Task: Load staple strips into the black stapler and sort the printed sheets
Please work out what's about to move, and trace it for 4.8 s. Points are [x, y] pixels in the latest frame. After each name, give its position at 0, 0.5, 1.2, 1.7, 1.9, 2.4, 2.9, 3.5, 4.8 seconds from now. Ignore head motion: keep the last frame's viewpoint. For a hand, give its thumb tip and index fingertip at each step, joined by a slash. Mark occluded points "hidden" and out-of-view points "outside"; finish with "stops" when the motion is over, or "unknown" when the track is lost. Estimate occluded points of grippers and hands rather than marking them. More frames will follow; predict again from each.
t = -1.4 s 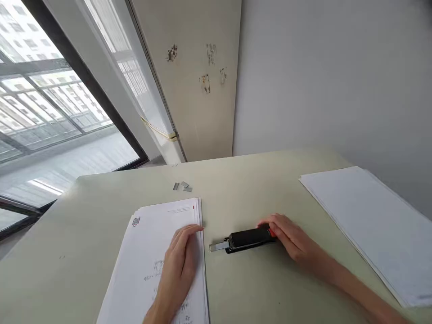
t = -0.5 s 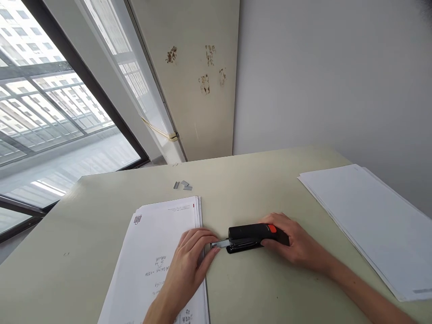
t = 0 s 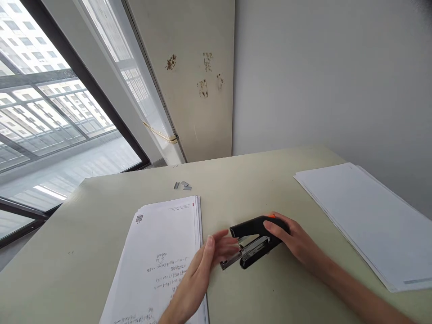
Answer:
black stapler with red button: [257, 236] [261, 259] [264, 221] [261, 222] [259, 222] [256, 223] stops
silver staple strip: hidden hidden [239, 282] [238, 283] [238, 282] [241, 283] [243, 290] [306, 186] [287, 193]
left hand: [211, 236]/[230, 234] [232, 245]/[264, 264] [234, 250]/[257, 263] [237, 258]/[255, 265] [236, 255]/[256, 262] [232, 249]/[257, 259] [235, 250]/[262, 266] [240, 258]/[261, 269] [241, 258]/[259, 274]
right hand: [263, 220]/[267, 234] [257, 232]/[259, 244] [277, 213]/[264, 212] [268, 227]/[263, 219] [266, 229]/[260, 219] [256, 285]/[244, 282] [244, 286]/[246, 289] [307, 190]/[308, 189] [290, 197]/[293, 194]

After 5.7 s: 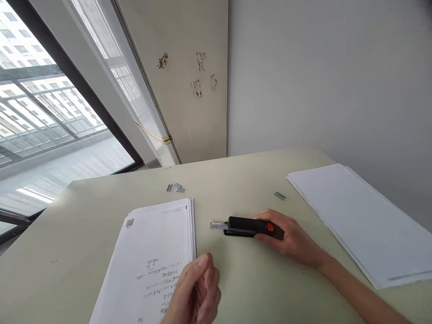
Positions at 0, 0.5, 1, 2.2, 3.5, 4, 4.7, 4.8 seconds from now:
left hand: [207, 255]/[206, 287] [198, 244]/[180, 274] [197, 241]/[183, 271] [216, 260]/[210, 230] [209, 223]/[213, 225] [209, 225]/[213, 227] stops

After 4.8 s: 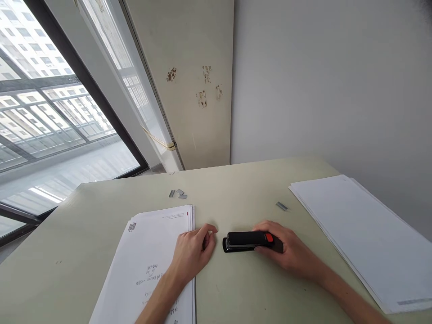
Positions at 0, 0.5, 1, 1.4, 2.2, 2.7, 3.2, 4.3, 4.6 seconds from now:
black stapler with red button: [252, 241] [250, 240] [251, 240] [250, 240] [252, 243] [253, 244] [261, 241] [266, 238] [266, 237]
left hand: [210, 235]/[214, 236] [209, 234]/[214, 236] [210, 234]/[214, 235] [210, 235]/[214, 236] [222, 253]/[221, 245] [226, 251]/[226, 247] [222, 251]/[225, 249] [181, 201]/[183, 195] [185, 195]/[184, 197]
right hand: [258, 247]/[254, 240] [267, 227]/[254, 230] [268, 228]/[254, 230] [268, 232]/[255, 233] [261, 242]/[254, 235] [257, 249]/[255, 241] [267, 245]/[263, 237] [269, 243]/[270, 235] [269, 242]/[269, 234]

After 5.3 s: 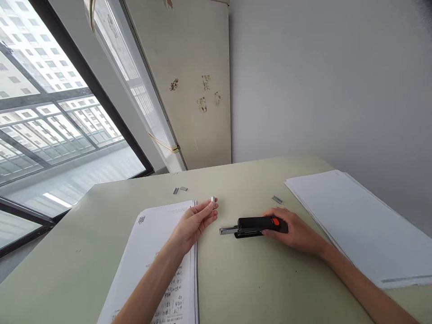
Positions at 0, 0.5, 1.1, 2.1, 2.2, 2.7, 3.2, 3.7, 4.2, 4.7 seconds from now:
silver staple strip: [214, 200] [218, 203] [230, 224] [230, 228] [230, 228] [231, 228] [233, 228] [229, 228] [233, 228] [234, 226]
left hand: [215, 203]/[219, 204] [221, 206]/[220, 204] [222, 228]/[232, 209] [217, 234]/[232, 214] [216, 232]/[232, 214] [207, 234]/[231, 217] [225, 231]/[234, 219] [223, 234]/[221, 228] [231, 231]/[232, 230] [232, 231]/[231, 230]

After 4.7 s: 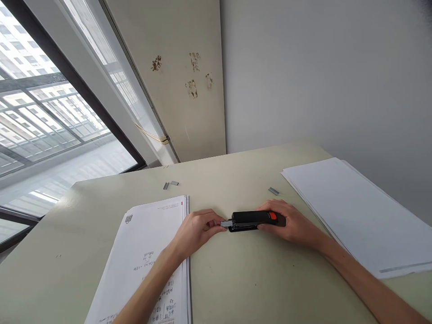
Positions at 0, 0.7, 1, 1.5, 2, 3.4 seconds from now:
left hand: [225, 228]/[224, 227] [240, 228]/[232, 229] [235, 231]/[228, 226] [224, 225]/[223, 222] [236, 225]/[229, 219] [136, 256]/[124, 242]

